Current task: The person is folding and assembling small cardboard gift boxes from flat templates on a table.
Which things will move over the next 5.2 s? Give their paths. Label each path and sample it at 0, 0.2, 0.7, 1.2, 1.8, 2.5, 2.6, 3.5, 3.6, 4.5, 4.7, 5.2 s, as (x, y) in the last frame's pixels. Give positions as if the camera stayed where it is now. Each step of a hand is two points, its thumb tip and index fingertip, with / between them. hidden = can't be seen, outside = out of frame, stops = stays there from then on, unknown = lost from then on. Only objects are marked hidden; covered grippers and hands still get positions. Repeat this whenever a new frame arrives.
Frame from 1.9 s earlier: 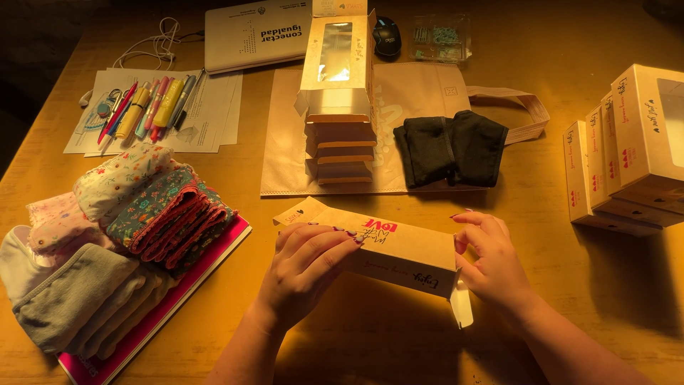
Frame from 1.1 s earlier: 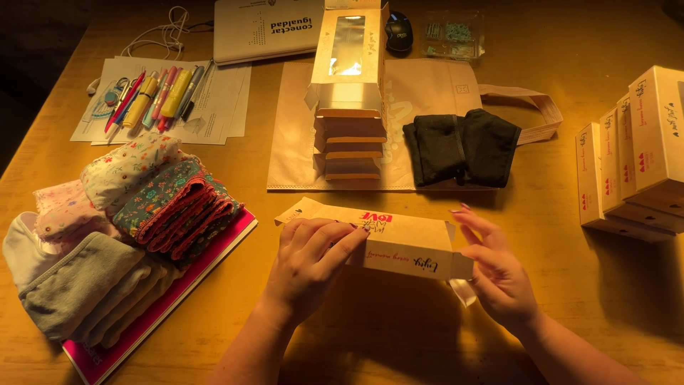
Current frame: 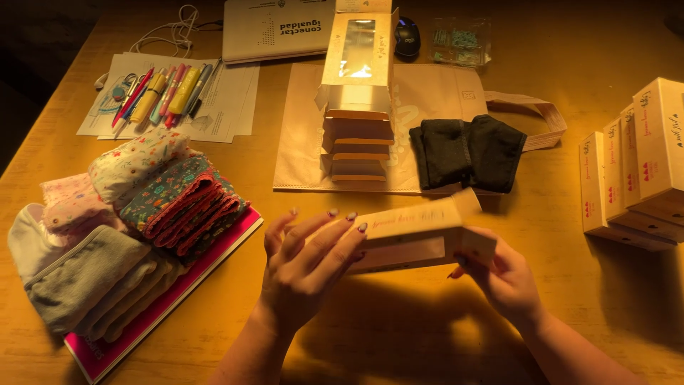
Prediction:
kraft cardboard gift box with window: (393, 237) (392, 234) (390, 221) (389, 220) (314, 231) stops
kraft cardboard gift box with window: (663, 144) (663, 144) (663, 144) outside (445, 236) (422, 240) (422, 237) (455, 250) (454, 249) (448, 256) (452, 253) (449, 277)
left hand: (360, 249)/(363, 231) (376, 268)/(371, 230) (359, 257)/(374, 239) (364, 245)/(368, 231) (341, 244)/(345, 201) (353, 255)/(358, 225) (359, 263)/(363, 234) (374, 264)/(370, 221) (370, 261)/(371, 221) (355, 251)/(354, 260) (353, 246)/(343, 230) (375, 276)/(359, 280)
right hand: (464, 261)/(460, 245) (454, 244)/(444, 232) (515, 222)/(527, 200) (641, 181)/outside (489, 308)/(525, 255) (495, 244)/(473, 242) (501, 239)/(465, 229) (542, 249)/(519, 213) (540, 243)/(512, 212) (537, 239)/(502, 216) (544, 236)/(506, 215) (529, 249)/(495, 221)

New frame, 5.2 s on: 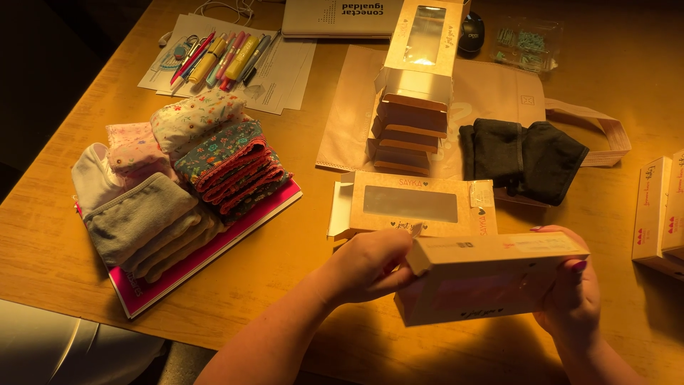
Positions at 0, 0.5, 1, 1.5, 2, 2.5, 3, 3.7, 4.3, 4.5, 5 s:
kraft cardboard gift box with window: (492, 278) (497, 257) (481, 272) (498, 252) (524, 231) (495, 213) (463, 251) (460, 244) (462, 245) stops
left hand: (414, 265)/(397, 266) (410, 245)/(398, 237) (398, 230)/(416, 232) (407, 239)/(403, 209) (417, 249)/(421, 239) (408, 231)/(413, 233) (427, 258)/(441, 248) (409, 246)/(433, 237) stops
right hand: (582, 264)/(543, 232) (592, 253)/(555, 227) (562, 259)/(538, 229) (593, 245)/(542, 226) (633, 245)/(587, 223) (560, 244)/(546, 224) (533, 314)/(538, 302) (531, 292)/(559, 278) (531, 286)/(559, 276) (537, 289)/(561, 275) (535, 297)/(553, 281)

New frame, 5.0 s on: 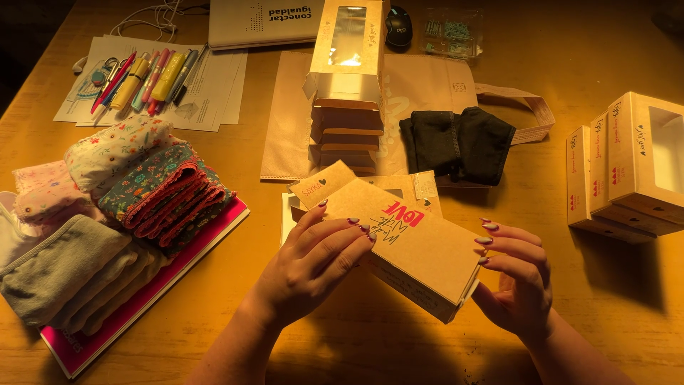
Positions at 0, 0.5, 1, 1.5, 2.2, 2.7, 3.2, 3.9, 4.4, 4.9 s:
kraft cardboard gift box with window: (400, 246) (389, 228) (391, 231) (389, 232) (399, 243) (401, 248) (393, 237) (397, 234) (403, 224) (370, 191)
left hand: (345, 254)/(370, 241) (327, 240)/(351, 224) (338, 243)/(358, 230) (337, 241)/(357, 228) (346, 252)/(365, 237) (347, 256)/(364, 240) (354, 250)/(373, 234) (363, 255)/(380, 235) (357, 246)/(363, 236) (332, 222)/(304, 173)
right hand: (474, 280)/(488, 262) (497, 273)/(541, 268) (486, 275)/(469, 279) (479, 261)/(466, 255) (475, 311)/(473, 271) (485, 267)/(483, 271) (472, 277)/(461, 272) (515, 342)/(479, 294) (482, 248)/(496, 230) (445, 180)/(451, 168)

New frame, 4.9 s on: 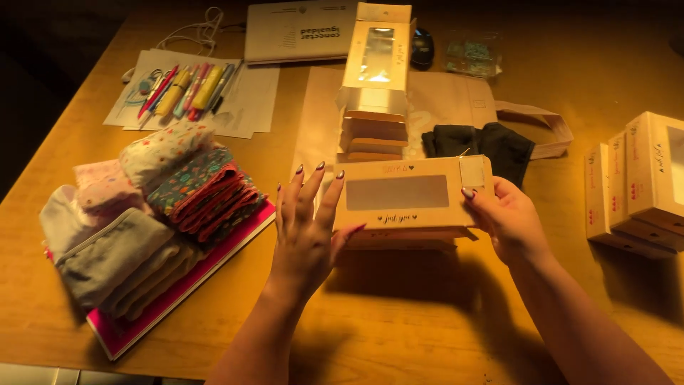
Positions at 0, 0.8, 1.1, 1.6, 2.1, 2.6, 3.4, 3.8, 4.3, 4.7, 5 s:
kraft cardboard gift box with window: (398, 197) (375, 197) stops
kraft cardboard gift box with window: (658, 171) (658, 171) (679, 174) (559, 161) (407, 241) (447, 231) (458, 237) (457, 237) (449, 240) (438, 252) (444, 251)
left hand: (361, 224)/(339, 177) (301, 210)/(301, 168) (310, 205)/(300, 169) (343, 236)/(343, 203) (363, 243)/(370, 209) (375, 243)/(375, 212) (380, 244)/(384, 219) (385, 253)/(387, 219) (375, 241)/(379, 220) (361, 239)/(360, 233) (367, 245)/(356, 254)
right hand: (466, 190)/(471, 180) (673, 185)/outside (633, 195)/outside (554, 235)/(646, 203) (478, 277)/(545, 225) (543, 248)/(557, 207) (552, 248)/(562, 210) (550, 241)/(555, 202) (544, 232)/(541, 199) (533, 240)/(519, 206) (542, 241)/(529, 205)

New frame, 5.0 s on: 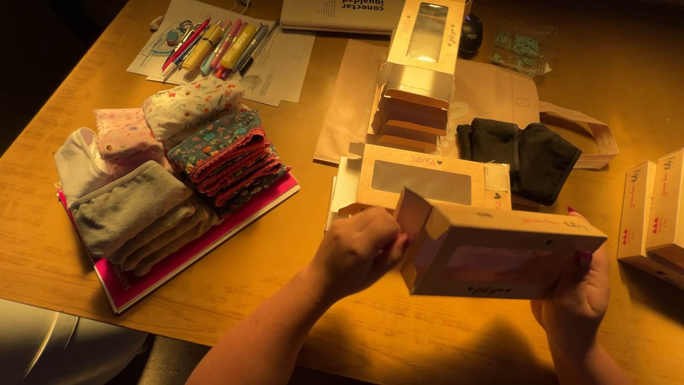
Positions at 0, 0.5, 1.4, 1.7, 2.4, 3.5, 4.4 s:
kraft cardboard gift box with window: (502, 252) (499, 262) (482, 258) (505, 242) (491, 220) (458, 235) (460, 232)
left hand: (400, 234)/(387, 241) (419, 261)/(393, 262) (397, 224)/(408, 209) (410, 243)/(415, 233) (407, 239)/(404, 236) (421, 246)/(446, 242) (418, 244)/(441, 240)
right hand: (587, 256)/(573, 216) (584, 261)/(571, 221) (563, 255)/(557, 216) (586, 239)/(578, 211) (563, 254)/(571, 207) (529, 290)/(556, 276) (551, 296)/(546, 298)

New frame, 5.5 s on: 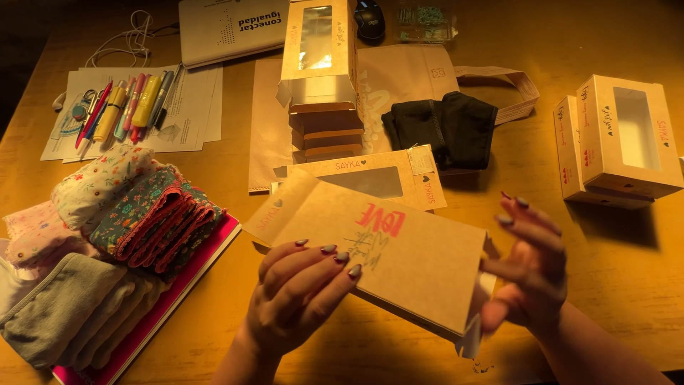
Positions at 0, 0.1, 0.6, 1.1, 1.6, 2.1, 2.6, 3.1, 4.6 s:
kraft cardboard gift box with window: (383, 257) (384, 258) (375, 243) (368, 231) (388, 266) (427, 256) (360, 160) (346, 174) (336, 175)
kraft cardboard gift box with window: (631, 134) (631, 134) (631, 134) (631, 134) (631, 134) (631, 134) (631, 134) (626, 126) (412, 238)
left hand: (346, 280)/(357, 274) (344, 279)/(355, 274) (356, 269)/(363, 269) (368, 265)/(374, 260) (360, 290)/(367, 283) (341, 295)/(306, 288) (311, 231)/(312, 203) (318, 242)/(323, 232) (318, 257)/(289, 204)
right hand: (489, 319)/(481, 269) (495, 291)/(494, 248) (480, 256)/(479, 246) (455, 303)/(454, 284) (462, 293)/(468, 281) (504, 250)/(496, 256) (429, 166)/(427, 177) (575, 160)/(626, 135) (488, 271)/(500, 173)

